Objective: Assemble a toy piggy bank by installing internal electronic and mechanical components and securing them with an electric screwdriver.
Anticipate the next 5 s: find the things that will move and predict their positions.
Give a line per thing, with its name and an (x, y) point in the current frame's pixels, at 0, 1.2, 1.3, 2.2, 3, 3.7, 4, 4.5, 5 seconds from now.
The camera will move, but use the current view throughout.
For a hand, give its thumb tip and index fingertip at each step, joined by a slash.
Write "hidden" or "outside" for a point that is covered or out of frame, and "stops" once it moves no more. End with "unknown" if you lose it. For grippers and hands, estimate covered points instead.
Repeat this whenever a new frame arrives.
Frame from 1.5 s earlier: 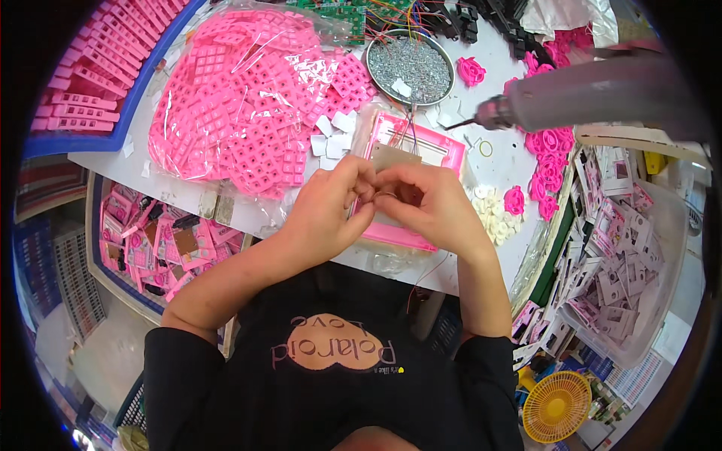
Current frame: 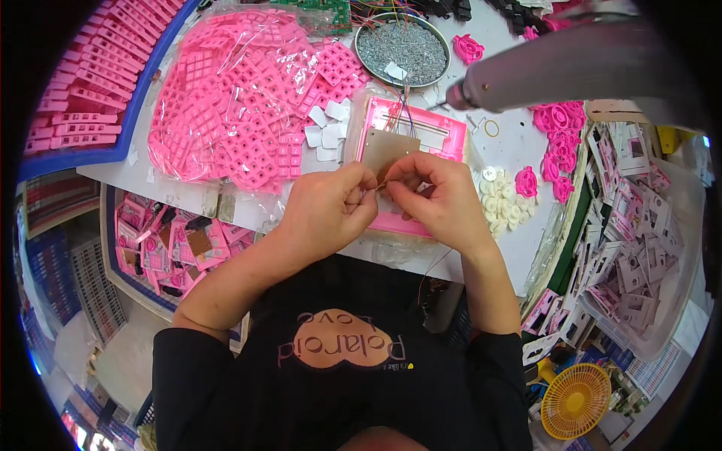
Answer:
left hand: (370, 198)/(366, 189) (382, 192)/(384, 180) (380, 194)/(383, 184) (337, 218)/(331, 209) (394, 209)/(388, 201) (371, 196)/(380, 177) (368, 196)/(377, 169) (394, 245)/(410, 230) (389, 239)/(407, 230)
right hand: (393, 189)/(392, 181) (390, 216)/(391, 204) (389, 216)/(389, 204) (401, 235)/(371, 199) (413, 224)/(410, 179) (415, 200)/(417, 186) (431, 238)/(435, 234) (432, 243)/(431, 236) (426, 241)/(431, 236)

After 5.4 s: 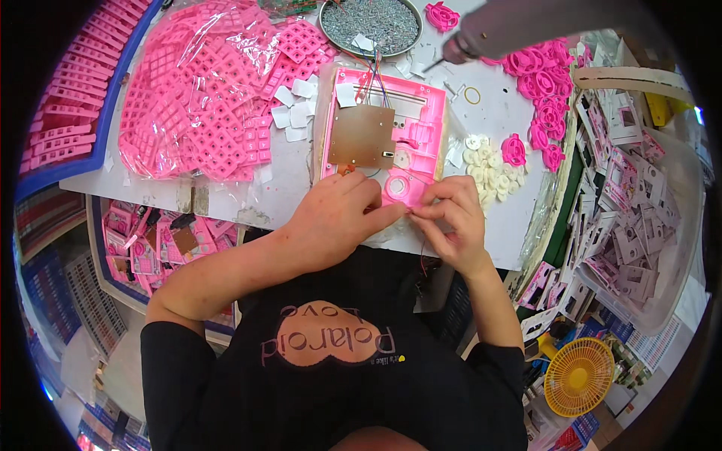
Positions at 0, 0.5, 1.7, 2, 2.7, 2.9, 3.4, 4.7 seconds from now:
left hand: (369, 216)/(394, 208) (369, 219)/(401, 210) (353, 95)/(344, 80) (311, 142)/(301, 123) (383, 88)/(369, 80) (383, 93)/(375, 82) (383, 100)/(379, 87) (389, 112)/(390, 103)
right hand: (415, 216)/(424, 210) (413, 216)/(420, 209) (394, 97)/(406, 102) (399, 100)/(409, 106) (357, 139)/(353, 129) (387, 137)/(375, 117) (412, 126)/(417, 119) (409, 139)/(411, 132)

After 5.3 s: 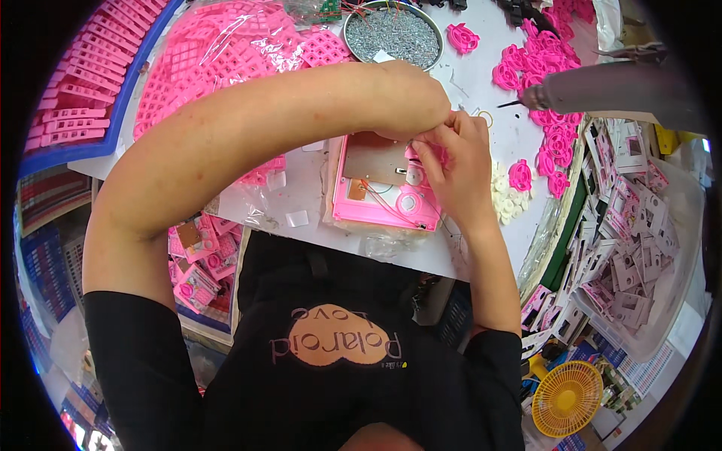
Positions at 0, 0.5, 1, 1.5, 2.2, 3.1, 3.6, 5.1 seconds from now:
black plastic motor mechanism: hidden hidden hidden hidden hidden (603, 123) (414, 172) (393, 151)
left hand: (405, 127)/(403, 121) (396, 131)/(402, 124) (388, 76)/(380, 72) (399, 110)/(396, 99) (387, 134)/(390, 127) (380, 140)/(379, 133) (373, 118)/(370, 111) (374, 134)/(383, 126)
right hand: (421, 145)/(424, 138) (426, 171)/(420, 155) (427, 165)/(418, 140) (422, 109)/(425, 101) (450, 130)/(456, 95) (625, 130)/(635, 126) (415, 145)/(417, 115) (411, 172)/(406, 130)

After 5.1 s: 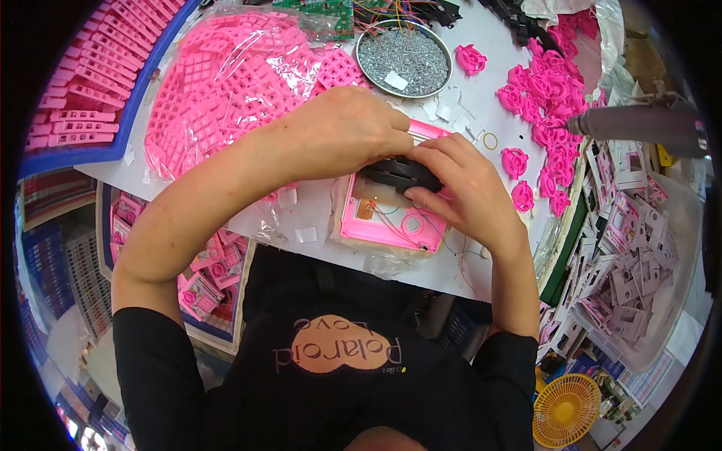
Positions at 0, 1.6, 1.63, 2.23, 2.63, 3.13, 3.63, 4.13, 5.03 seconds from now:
gray electric screwdriver: (640, 124) (640, 124) (640, 124) (640, 124) (584, 61) (609, 224) (585, 304) (597, 276) (560, 210)
black plastic motor mechanism: (402, 175) (389, 182) (389, 182) (401, 178) (401, 178) (401, 178) (401, 178) (411, 175) (394, 179)
left hand: (383, 157)/(392, 150) (389, 165)/(378, 157) (389, 165)/(378, 158) (406, 68)/(398, 64) (418, 71)/(410, 68) (406, 196)/(411, 186) (395, 238)/(398, 225) (393, 165)/(383, 151) (376, 204)/(383, 166)
right hand: (417, 195)/(414, 154) (419, 205)/(415, 167) (419, 204)/(415, 167) (633, 126)/(657, 109) (540, 49)/(521, 9) (576, 234)/(595, 161) (500, 329)/(538, 277) (550, 295)/(571, 231) (457, 184)/(478, 137)

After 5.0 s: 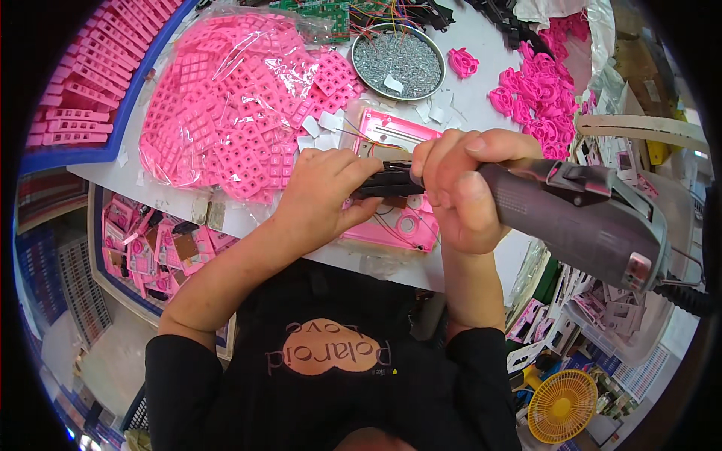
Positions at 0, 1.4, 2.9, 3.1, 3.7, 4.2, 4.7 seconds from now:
gray electric screwdriver: (553, 209) (619, 42) (592, 127) (602, 195) (603, 232) (549, 118) (568, 58)
black plastic motor mechanism: (389, 180) (412, 145) (436, 138) stops
left hand: (371, 205)/(379, 167) (383, 183)/(357, 115) (435, 99)/(427, 85) (420, 168)/(421, 157) (427, 191)/(426, 173) (409, 154)/(419, 138) (412, 137)/(421, 116)
right hand: (456, 183)/(476, 137) (436, 148)/(434, 140) (539, 113)/(532, 77) (577, 175)/(568, 127) (582, 234)/(584, 185) (484, 91)/(488, 93) (508, 95)/(516, 58)

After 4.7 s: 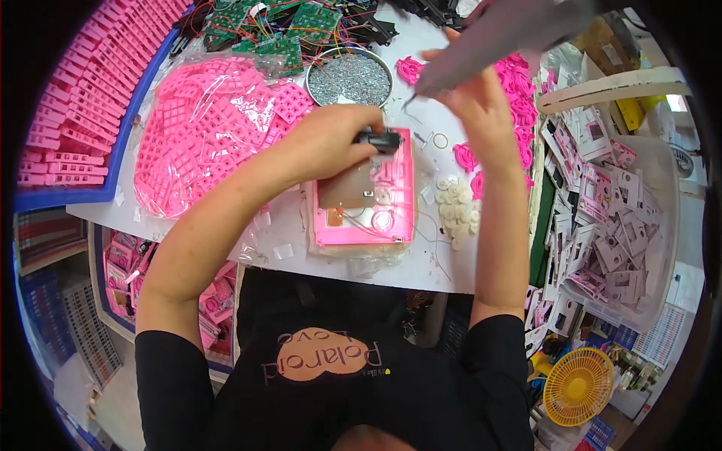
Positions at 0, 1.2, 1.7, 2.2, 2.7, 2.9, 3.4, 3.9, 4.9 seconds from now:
gray electric screwdriver: (496, 39) (523, 33) stops
dark pink plastic dial: (466, 157) (385, 199) (380, 201) (380, 201) (380, 201) (380, 201) (380, 201) (380, 201) hidden
empty pink front panel: hidden hidden hidden hidden (97, 97) (293, 181) (338, 201) (318, 138) (337, 133)
Hello Kitty printed card: hidden hidden hidden hidden hidden hidden hidden (622, 174) (296, 168)
left hand: (367, 148)/(373, 128) (359, 258)/(375, 219) (106, 75)/(95, 71) unknown
right hand: (440, 89)/(444, 54) (390, 192)/(397, 187) (448, 198)/(451, 187) (433, 203)/(435, 191) (550, 191)/(552, 188) (573, 173)/(575, 166) (570, 165)/(571, 153) (632, 187)/(635, 186) (387, 177)/(390, 145)

